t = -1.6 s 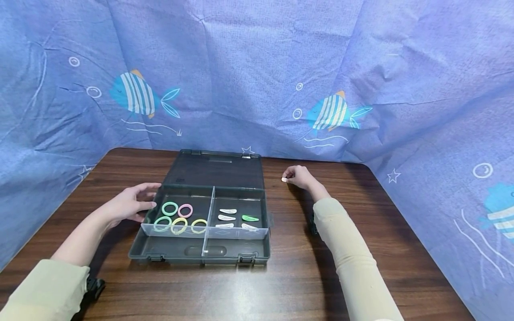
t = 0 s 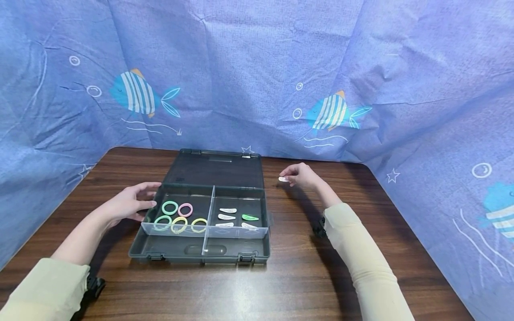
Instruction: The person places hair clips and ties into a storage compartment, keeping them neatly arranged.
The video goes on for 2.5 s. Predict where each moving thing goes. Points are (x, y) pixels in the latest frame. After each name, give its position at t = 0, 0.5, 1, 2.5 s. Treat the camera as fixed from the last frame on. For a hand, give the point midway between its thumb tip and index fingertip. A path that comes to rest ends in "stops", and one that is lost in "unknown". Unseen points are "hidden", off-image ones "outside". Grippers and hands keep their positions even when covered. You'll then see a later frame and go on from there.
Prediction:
white hair clip: (284, 179) (280, 176) (268, 180) (247, 210)
right hand: (284, 178) (280, 175) (268, 180) (244, 209)

